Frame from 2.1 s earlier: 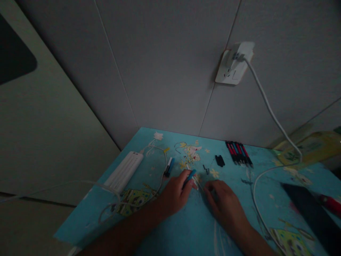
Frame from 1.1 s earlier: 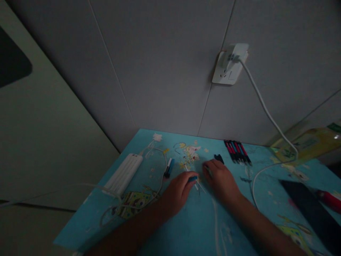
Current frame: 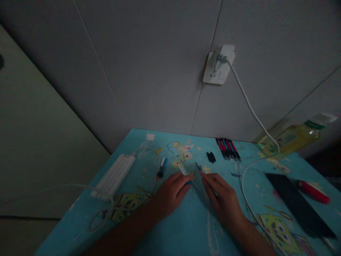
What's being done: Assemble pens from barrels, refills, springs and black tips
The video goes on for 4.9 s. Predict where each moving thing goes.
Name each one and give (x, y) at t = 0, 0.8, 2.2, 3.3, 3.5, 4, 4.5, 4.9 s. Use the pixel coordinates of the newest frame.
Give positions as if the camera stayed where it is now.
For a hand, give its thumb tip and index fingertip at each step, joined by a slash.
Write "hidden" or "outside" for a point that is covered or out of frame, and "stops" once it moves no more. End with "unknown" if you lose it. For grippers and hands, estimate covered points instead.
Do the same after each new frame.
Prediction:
blue pen barrel: (189, 183) hidden (175, 177) (182, 192) (183, 192) (185, 191) stops
white pen refill: (185, 171) (185, 171) (186, 174) (196, 172) (198, 168) (204, 182) (200, 182) (198, 184)
left hand: (189, 187)/(194, 182) (191, 190)/(193, 189) (174, 167)/(178, 178) (188, 196)/(187, 193) (190, 196)/(189, 194) (193, 192)/(196, 191) (193, 190)/(195, 193) (194, 191)/(193, 200)
right hand: (206, 186)/(199, 175) (198, 194)/(191, 180) (194, 185)/(195, 186) (204, 178)/(201, 177) (205, 178)/(200, 174) (202, 185)/(200, 185) (201, 184)/(199, 186) (198, 187)/(196, 191)

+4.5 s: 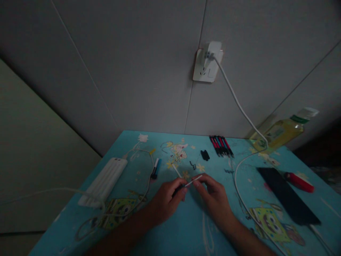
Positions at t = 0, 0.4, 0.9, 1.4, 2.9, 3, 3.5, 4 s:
white pen refill: (193, 181) (192, 183) (192, 183) (192, 183) (183, 173) (183, 175) (185, 178) (185, 179)
small pen spring: hidden hidden hidden hidden (194, 169) (194, 168) (191, 177) (191, 177)
left hand: (187, 189)/(189, 192) (188, 190)/(188, 199) (189, 191)/(188, 202) (189, 193)/(188, 203) (179, 179)/(183, 181) (179, 180)/(183, 181) (181, 183)/(183, 185) (180, 183)/(184, 183)
right hand: (195, 183)/(193, 185) (191, 186)/(190, 190) (192, 186)/(191, 192) (190, 187)/(190, 193) (197, 171)/(195, 171) (199, 172)/(197, 172) (197, 179)/(194, 179) (196, 179)/(192, 175)

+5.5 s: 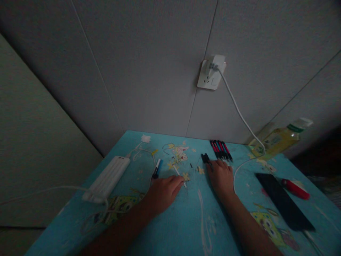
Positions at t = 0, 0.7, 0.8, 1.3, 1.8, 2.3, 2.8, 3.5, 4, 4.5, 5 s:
black pen grip tip: (208, 159) (194, 173) (194, 174) (194, 175) (194, 176) (193, 176) (186, 184) (191, 187) (189, 187) (188, 186) (188, 183)
left hand: (182, 184)/(185, 183) (179, 179)/(180, 177) (179, 180)/(181, 178) (180, 181)/(182, 180) (181, 184)/(183, 182) (181, 183)/(183, 182) (185, 192)/(183, 186) (183, 190)/(191, 184) (183, 191)/(190, 185) (183, 189)/(189, 183) (183, 184)/(186, 179)
right hand: (209, 165)/(209, 163) (205, 179)/(201, 173) (205, 178)/(201, 173) (204, 179)/(200, 173) (203, 178)/(198, 174) (203, 178)/(199, 174) (194, 187)/(190, 185) (197, 185)/(195, 192) (195, 185)/(196, 195) (193, 187)/(190, 188) (191, 187)/(187, 188)

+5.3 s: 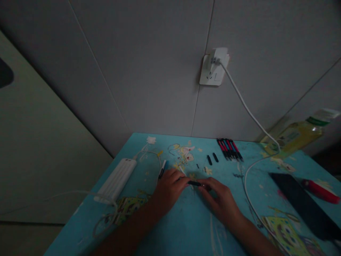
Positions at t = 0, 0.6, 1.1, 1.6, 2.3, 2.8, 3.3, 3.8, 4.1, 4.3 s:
blue pen barrel: hidden (185, 180) (186, 182) (188, 187) (187, 182) (183, 173) stops
left hand: (188, 185)/(191, 180) (186, 184)/(190, 178) (187, 185)/(189, 182) (189, 190)/(190, 188) (187, 184)/(185, 178) (174, 166)/(171, 161) (173, 165)/(171, 160) (172, 165)/(168, 162) stops
right hand: (201, 189)/(197, 184) (238, 174)/(238, 169) (220, 174)/(217, 174) (207, 182)/(204, 181) (208, 182)/(205, 179) (199, 189)/(198, 184) (201, 187)/(196, 183) stops

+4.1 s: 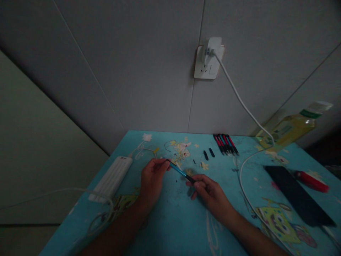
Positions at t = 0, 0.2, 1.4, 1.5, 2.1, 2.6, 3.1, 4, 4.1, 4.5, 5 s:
blue pen barrel: (178, 170) (178, 169) (179, 168) (179, 169) (180, 169) (180, 167) (180, 170) (181, 171) (180, 172) (178, 173) (181, 179)
black pen grip tip: (191, 179) (191, 179) (192, 175) (192, 176) (194, 177) (194, 174) (195, 176) (194, 178) (194, 182) (189, 185) (190, 194)
left hand: (168, 162)/(166, 161) (167, 161)/(165, 160) (167, 162)/(163, 160) (166, 162)/(163, 159) (167, 162)/(163, 159) (170, 163)/(168, 157) (176, 169)/(174, 165) (175, 169)/(174, 159) (175, 169)/(175, 159) (176, 168)/(177, 160) (177, 173)/(182, 163)
right hand: (195, 183)/(190, 181) (197, 182)/(191, 180) (199, 180)/(195, 180) (199, 181)/(195, 180) (202, 180)/(194, 188) (200, 181)/(196, 181) (202, 182)/(197, 185) (201, 184)/(201, 198) (200, 186)/(204, 208) (192, 192)/(191, 193) (192, 197)/(192, 219)

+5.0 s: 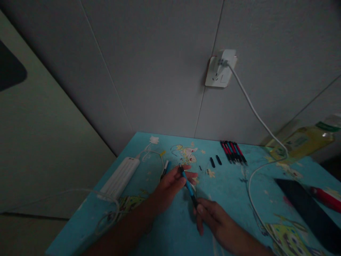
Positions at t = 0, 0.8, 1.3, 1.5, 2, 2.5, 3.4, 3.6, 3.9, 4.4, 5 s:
blue pen barrel: (189, 185) (188, 190) (187, 186) (187, 189) (189, 189) (190, 183) (247, 150) (242, 150) stops
black pen grip tip: (194, 201) (189, 207) (187, 207) (187, 208) (186, 208) (191, 203) (227, 175) (234, 170) (247, 160) stops
left hand: (185, 178)/(190, 168) (194, 189)/(192, 171) (194, 188)/(192, 166) (193, 186)/(192, 168) (193, 187)/(191, 169) (190, 184)/(183, 162) (178, 173)/(183, 168) (177, 171)/(180, 169) (173, 168)/(176, 168) (168, 170)/(170, 167) (170, 171)/(171, 169)
right hand: (199, 205)/(199, 228) (204, 195)/(203, 205) (201, 200)/(198, 207) (201, 201)/(198, 208) (200, 201)/(198, 210) (198, 202)/(192, 200) (246, 161)/(251, 158) (246, 162)/(250, 159) (249, 161)/(250, 162) (199, 189)/(198, 188) (204, 187)/(199, 187)

